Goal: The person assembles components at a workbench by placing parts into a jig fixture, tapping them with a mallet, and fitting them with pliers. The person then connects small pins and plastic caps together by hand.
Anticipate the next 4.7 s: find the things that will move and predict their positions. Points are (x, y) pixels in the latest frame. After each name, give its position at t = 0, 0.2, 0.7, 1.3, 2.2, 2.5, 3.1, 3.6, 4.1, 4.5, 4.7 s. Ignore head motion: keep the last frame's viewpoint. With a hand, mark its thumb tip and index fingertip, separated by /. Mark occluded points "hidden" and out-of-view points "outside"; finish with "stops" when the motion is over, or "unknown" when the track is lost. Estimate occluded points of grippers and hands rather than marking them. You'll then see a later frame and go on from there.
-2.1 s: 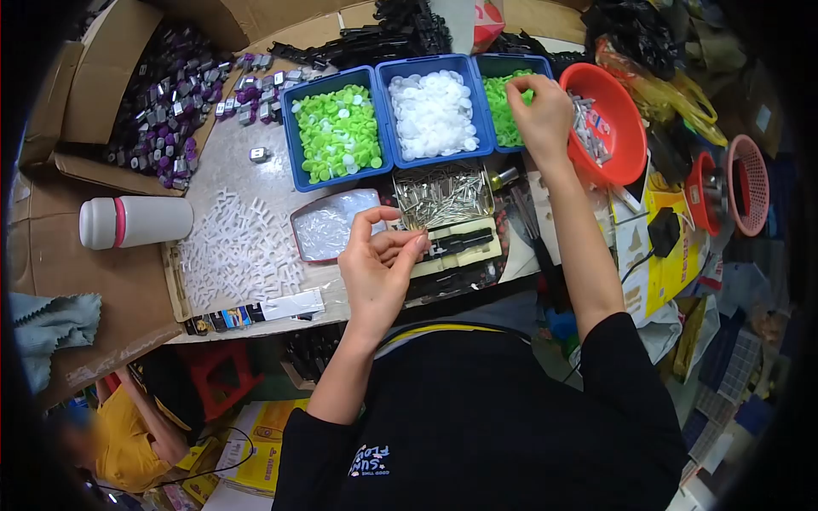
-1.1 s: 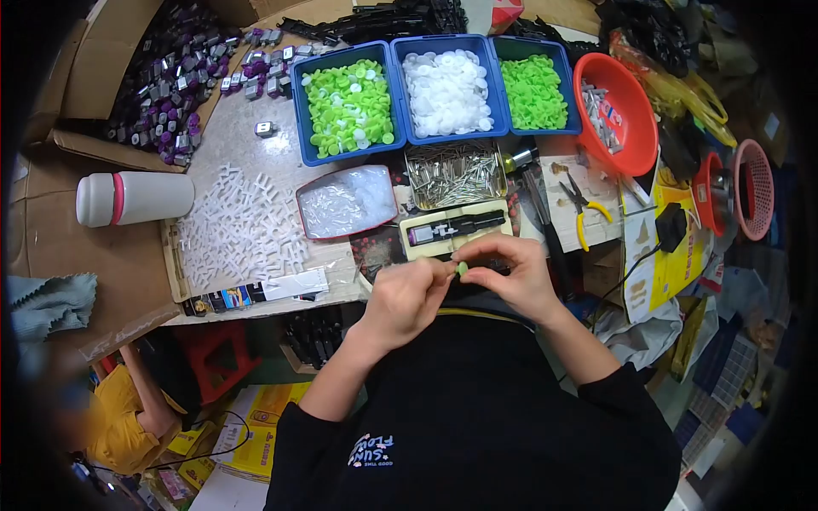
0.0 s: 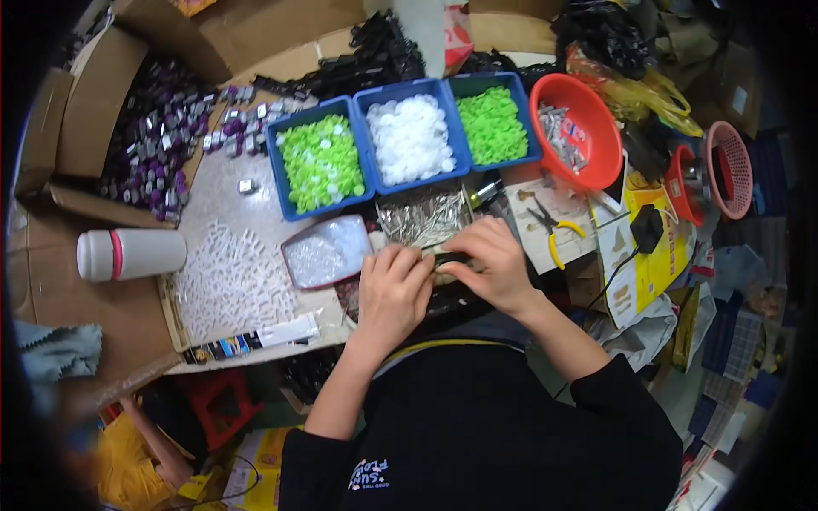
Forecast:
black plastic housing cover: hidden hidden (553, 41) (570, 112) (621, 218) (572, 237) (533, 252) (446, 298) (412, 305) (455, 264) (474, 265)
small grey plastic tube: hidden hidden hidden hidden (596, 194) (556, 212) (521, 221) (430, 264) (395, 265) (425, 272) (442, 284)
small white plastic plunger: hidden hidden hidden hidden (223, 231) (294, 263) (311, 244) (312, 258) (351, 273) (390, 279) (421, 290)
left hand: (431, 278)/(432, 260) (433, 272)/(433, 262) (435, 274)/(433, 267) (247, 307)/(242, 294) (224, 240)/(219, 224) (291, 271)/(280, 260) (314, 241)/(291, 241) (312, 258)/(281, 266) (343, 270)/(307, 275) (384, 283)/(347, 287) (416, 296)/(385, 302)
right hand: (446, 265)/(457, 256) (538, 115)/(535, 105) (553, 52)/(545, 39) (574, 122)/(569, 103) (598, 204)/(598, 188) (555, 220)/(556, 199) (534, 234)/(520, 202) (449, 266)/(434, 256) (412, 269)/(409, 261) (436, 266)/(431, 263) (455, 274)/(449, 274)

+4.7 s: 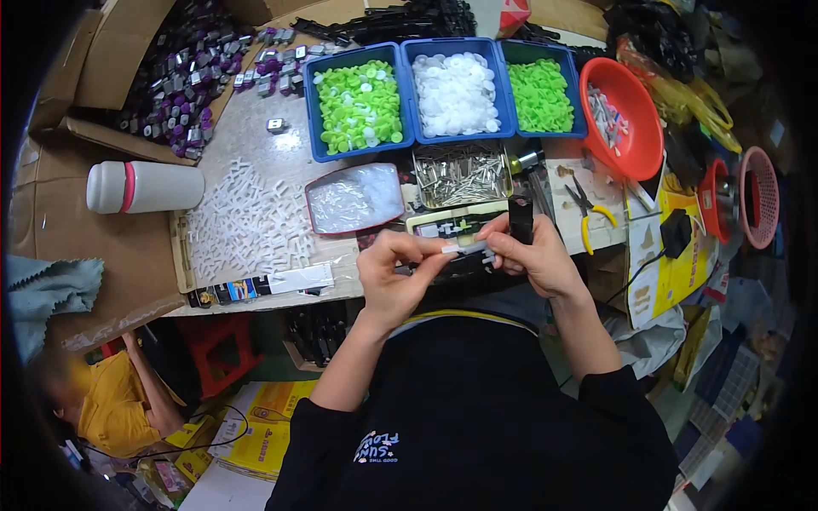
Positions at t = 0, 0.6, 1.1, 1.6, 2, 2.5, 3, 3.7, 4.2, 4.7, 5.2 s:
mallet with yellow-tipped head and black handle: (539, 198) (539, 198) (539, 198) (539, 198) (542, 221) (539, 244) (546, 216) (513, 250) (471, 231) (551, 199) (550, 203)
black plastic housing with motor: (460, 226) (460, 226) (460, 226) (460, 226) (460, 226) (460, 226) (460, 226) (460, 226) (479, 224) (497, 223) (492, 223)
black plastic housing cover: (520, 221) (523, 203) (456, 230) (467, 224) (478, 227) (472, 227) (456, 231) (456, 231) (477, 230) (499, 228) (509, 225)
small grey plastic tube: (473, 247) (486, 220) hidden hidden hidden hidden hidden hidden hidden hidden hidden
small white plastic plunger: (450, 249) (469, 223) hidden hidden hidden hidden hidden hidden hidden hidden hidden
left hand: (443, 256)/(411, 256) (436, 243)/(467, 224) (381, 234)/(391, 211) (466, 281)/(450, 223) (468, 269)/(456, 221) (461, 267)/(454, 223) (466, 282)/(438, 219) (468, 285)/(422, 220) (492, 291)/(475, 243) (494, 235)/(492, 215) (495, 236)/(493, 210)
right hand: (488, 238)/(481, 237) (494, 213)/(503, 210) (464, 245)/(464, 215) (509, 213)/(516, 189) (542, 231)/(538, 206) (526, 248)/(528, 213) (536, 228)/(534, 209) (495, 252)/(484, 219) (455, 233)/(425, 196) (563, 205)/(563, 175) (597, 237)/(609, 205)

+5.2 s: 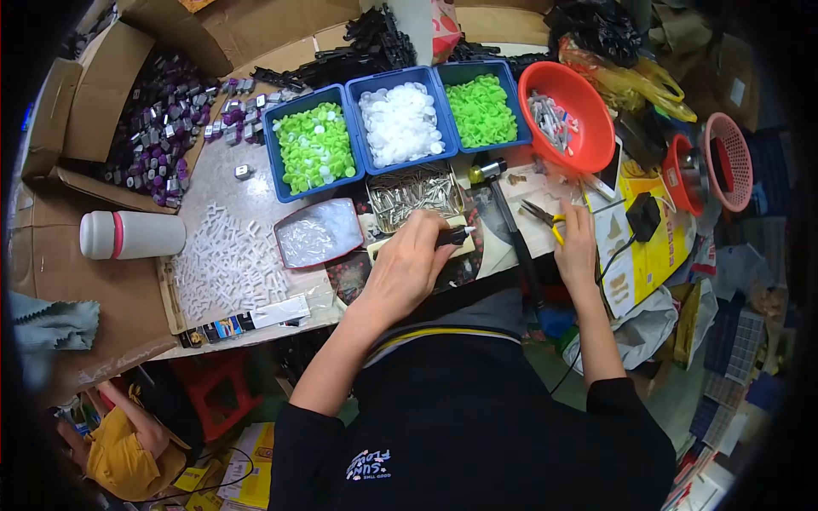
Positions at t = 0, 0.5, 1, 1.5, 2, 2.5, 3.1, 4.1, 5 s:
yellow-handled pliers: (552, 221) (469, 261) (485, 311) (534, 208) stops
black plastic housing with motor: (447, 238) (433, 257) (455, 336) (291, 313) (312, 372) hidden hidden hidden hidden
black plastic housing with motor: (432, 276) (432, 276) (432, 276) (432, 276) (401, 293) (405, 249) hidden hidden hidden
black plastic housing cover: (447, 235) (424, 259) (439, 345) (284, 314) (309, 371) hidden hidden hidden hidden
green and white plastic gear: hidden hidden hidden hidden hidden hidden (334, 135) (422, 206) (424, 202)
left hand: (450, 249)/(445, 226) (436, 266)/(434, 245) (469, 356)/(478, 346) (270, 312)/(266, 299) (307, 367)/(299, 360) (319, 345)/(310, 341) (420, 200)/(418, 197) (422, 226)/(422, 234) (417, 228)/(418, 222)
right hand: (562, 235)/(568, 202) (465, 261)/(465, 239) (473, 286)/(483, 273) (528, 217)/(537, 198) (427, 297)/(410, 289) (441, 257)/(418, 247) (342, 138)/(336, 133) (430, 206)/(428, 201) (433, 202)/(431, 195)

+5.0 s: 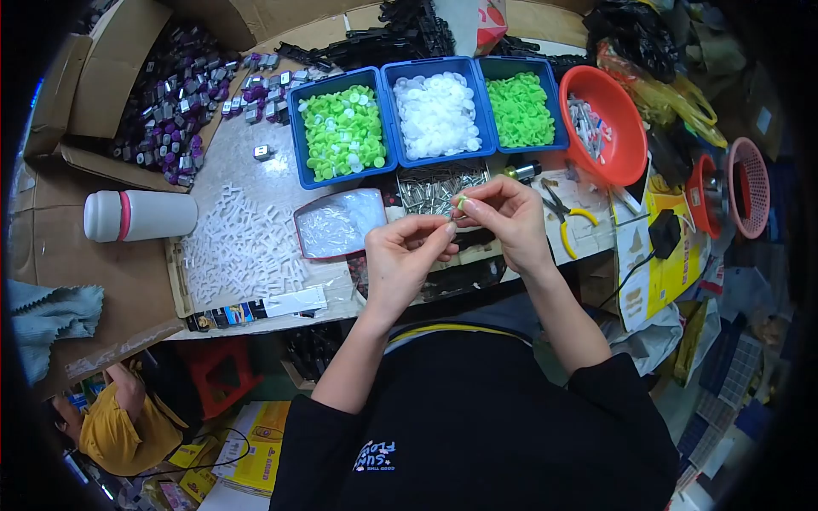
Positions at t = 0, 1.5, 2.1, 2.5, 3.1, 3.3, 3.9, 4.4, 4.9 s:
green and white plastic gear: (459, 202) (435, 249) (432, 248) (432, 248) (432, 248) (432, 248) (432, 248) hidden hidden
white plastic gear: hidden hidden hidden (426, 228) (441, 247) (442, 248) (452, 249) hidden hidden
thin metal pin: (452, 217) (433, 253) hidden hidden hidden hidden hidden hidden hidden
thin metal pin: hidden hidden (422, 242) (423, 236) (438, 258) (439, 257) (450, 254) hidden hidden
left hand: (449, 229)/(450, 221) (431, 262)/(423, 258) (415, 250)/(412, 242) (415, 240)/(389, 233) (434, 262)/(400, 262) (435, 261)/(401, 263) (398, 255)/(391, 246) (424, 241)/(427, 223) (443, 205)/(437, 207)
right hand: (469, 203)/(466, 195) (440, 247)/(445, 243) (421, 123)/(424, 118) (432, 225)/(427, 220) (450, 250)/(446, 241) (453, 249)/(447, 241) (464, 254)/(459, 249) (454, 256)/(449, 245) (488, 212)/(489, 206)

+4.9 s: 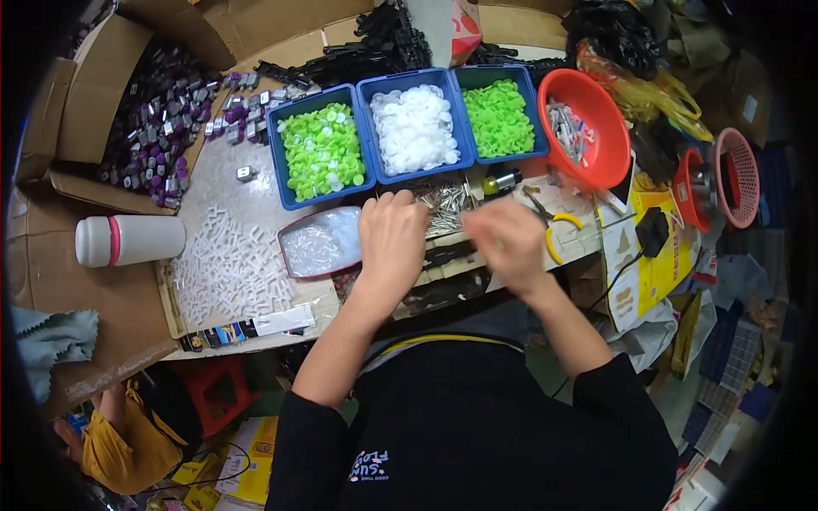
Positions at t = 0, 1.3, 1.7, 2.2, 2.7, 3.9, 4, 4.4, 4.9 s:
small green plastic gear: hidden (430, 204) (428, 210) (432, 211) (437, 212) (432, 255) (432, 255) hidden hidden
left hand: (425, 218)/(418, 221) (426, 222)/(426, 230) (426, 230)/(427, 235) (425, 228)/(423, 237) (428, 232)/(425, 239) (421, 264)/(422, 244) (427, 267)/(427, 247) (432, 268)/(432, 258) (430, 266)/(429, 261)
right hand: (468, 224)/(469, 218) (439, 202)/(435, 198) (438, 208)/(437, 205) unknown

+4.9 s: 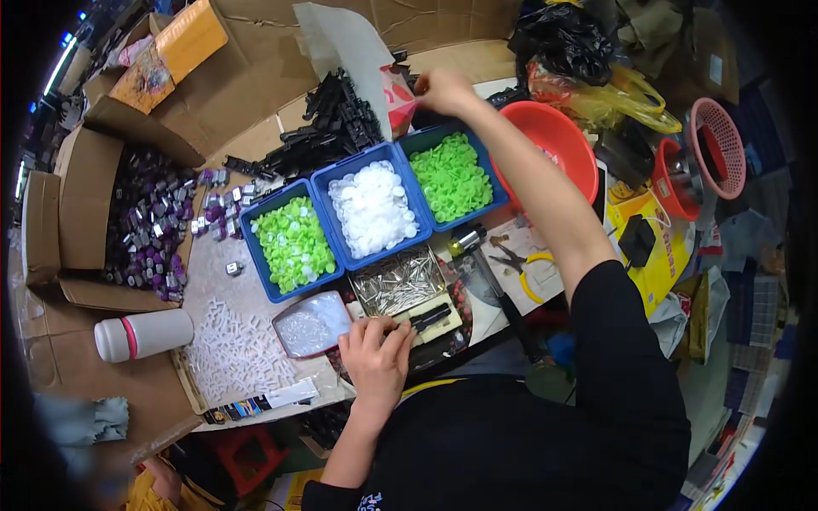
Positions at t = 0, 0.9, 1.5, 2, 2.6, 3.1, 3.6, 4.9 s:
black plastic housing cover: hidden (526, 73) (543, 136) (591, 174) (531, 257) (495, 289) (407, 351) (412, 353)
small grey plastic tube: hidden hidden hidden hidden (500, 244) (463, 275) (364, 334) (371, 335)
small white plastic plunger: hidden hidden hidden (256, 308) (260, 321) (294, 315) (333, 339) (320, 334)
left hand: (410, 332)/(406, 329) (319, 347)/(306, 327) (241, 365)/(235, 354) (256, 315)/(248, 305) (260, 326)/(255, 320) (296, 315)/(282, 319) (323, 340)/(295, 344) (315, 334)/(290, 341)
right hand: (404, 104)/(415, 94) (512, 78)/(515, 55) (537, 144)/(539, 128) (574, 171)/(570, 155) (504, 249)/(500, 230) (469, 280)/(462, 260) (386, 337)/(377, 335) (391, 336)/(381, 333)

